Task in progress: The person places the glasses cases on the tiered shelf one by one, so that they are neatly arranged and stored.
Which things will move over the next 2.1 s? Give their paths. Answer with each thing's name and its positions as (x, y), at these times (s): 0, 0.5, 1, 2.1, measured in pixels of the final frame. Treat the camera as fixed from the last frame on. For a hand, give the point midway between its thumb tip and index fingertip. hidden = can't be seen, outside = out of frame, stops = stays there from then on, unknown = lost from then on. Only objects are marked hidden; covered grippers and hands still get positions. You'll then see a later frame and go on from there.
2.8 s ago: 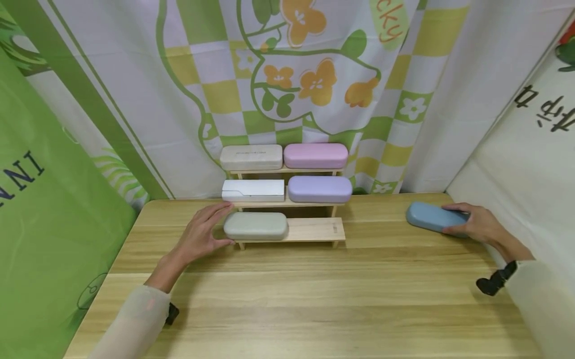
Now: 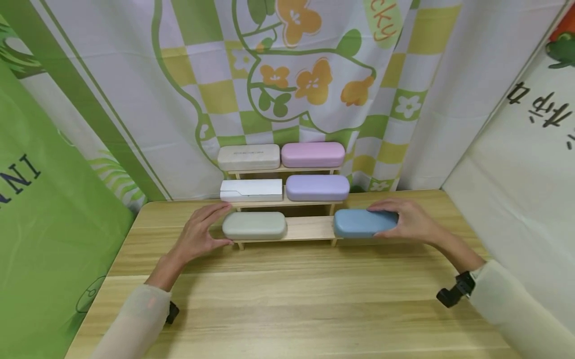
blue glasses case: (365, 223) (352, 222) (340, 223) (322, 224)
right hand: (374, 223) (361, 222) (349, 223) (331, 224)

